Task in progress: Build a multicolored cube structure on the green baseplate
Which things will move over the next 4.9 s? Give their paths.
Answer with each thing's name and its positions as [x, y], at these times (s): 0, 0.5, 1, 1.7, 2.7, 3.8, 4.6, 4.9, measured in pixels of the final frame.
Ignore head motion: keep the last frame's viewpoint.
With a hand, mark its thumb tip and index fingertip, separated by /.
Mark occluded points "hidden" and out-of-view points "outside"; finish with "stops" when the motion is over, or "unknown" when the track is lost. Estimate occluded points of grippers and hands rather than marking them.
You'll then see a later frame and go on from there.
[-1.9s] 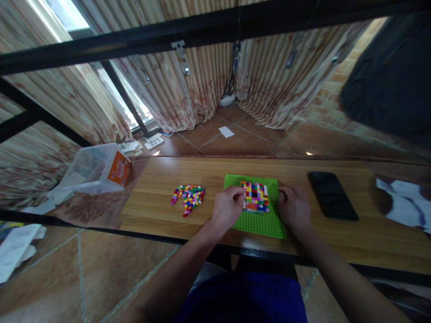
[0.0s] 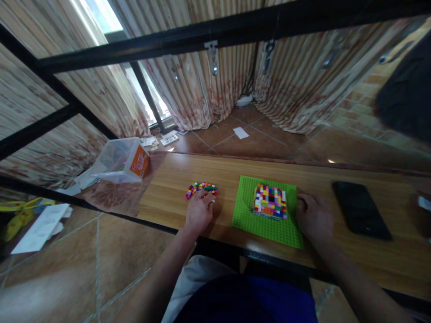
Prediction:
small white brick: hidden hidden [249, 197] [258, 197] hidden hidden hidden hidden
left hand: [210, 203]/[216, 200] [212, 200]/[217, 202] [247, 198]/[250, 199] [259, 199]/[258, 197] [249, 203]/[249, 202] [210, 195]/[212, 194] [249, 220]/[252, 226] [248, 227]/[250, 234]
right hand: [300, 202]/[295, 198] [300, 202]/[295, 198] [300, 201]/[295, 197] [300, 201]/[295, 197] [300, 201]/[295, 197] [300, 201]/[295, 197] [254, 224]/[252, 219] [251, 232]/[250, 226]

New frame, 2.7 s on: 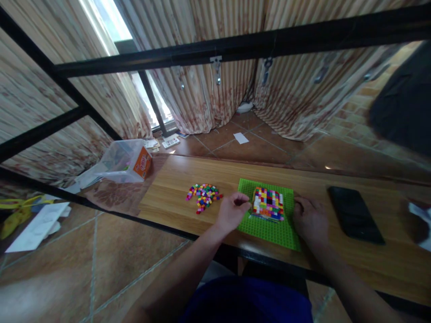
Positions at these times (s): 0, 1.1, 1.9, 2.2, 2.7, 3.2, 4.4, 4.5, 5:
small green brick: hidden hidden [250, 221] [247, 227] [252, 228] [293, 199] [277, 191] hidden hidden
small yellow brick: hidden hidden [248, 222] [245, 228] [250, 229] [239, 214] [228, 211] [229, 211] [251, 216]
left hand: [248, 205]/[249, 204] [211, 196]/[213, 196] [248, 219]/[250, 226] [247, 226]/[248, 234] [252, 230]/[251, 232] [241, 216]/[239, 220] [229, 213]/[230, 214] [231, 211]/[231, 213] [253, 216]/[252, 223]
right hand: [297, 205]/[293, 201] [297, 205]/[292, 201] [253, 224]/[251, 219] [250, 231]/[249, 227] [253, 231]/[252, 228] [291, 200]/[288, 201] [280, 191]/[276, 192] [283, 193]/[278, 192] [252, 221]/[247, 216]

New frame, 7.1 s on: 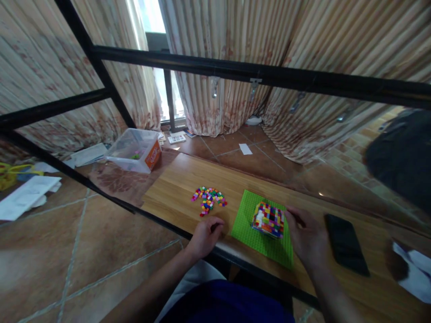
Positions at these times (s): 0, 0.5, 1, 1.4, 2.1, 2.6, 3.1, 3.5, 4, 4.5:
small orange brick: hidden [220, 205] [220, 226] [229, 234] [285, 218] [282, 212] [283, 211] [283, 211] hidden hidden
left hand: [221, 226]/[225, 227] [209, 222]/[214, 224] [219, 231]/[225, 227] [227, 239]/[234, 241] [222, 219]/[223, 218] [221, 219]/[223, 218] [221, 219]/[224, 218] [221, 219]/[223, 218] [221, 219]/[224, 218] [221, 221]/[227, 222]
right hand: [283, 213]/[280, 210] [221, 206]/[219, 206] [219, 228]/[216, 228] [230, 239]/[223, 235] [289, 220]/[283, 218] [283, 213]/[279, 212] [283, 210]/[282, 211] [283, 211]/[283, 210] [284, 212]/[285, 211] [226, 224]/[222, 220]

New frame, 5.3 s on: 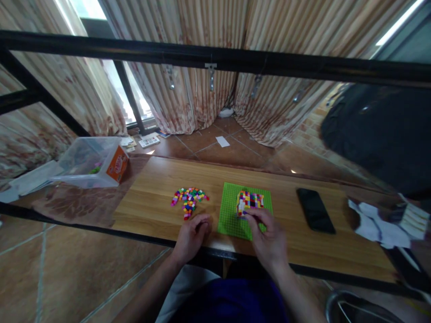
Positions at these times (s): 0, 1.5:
small purple brick: [244, 213] [263, 195]
right hand: [248, 215]/[245, 214] [264, 191]/[259, 195]

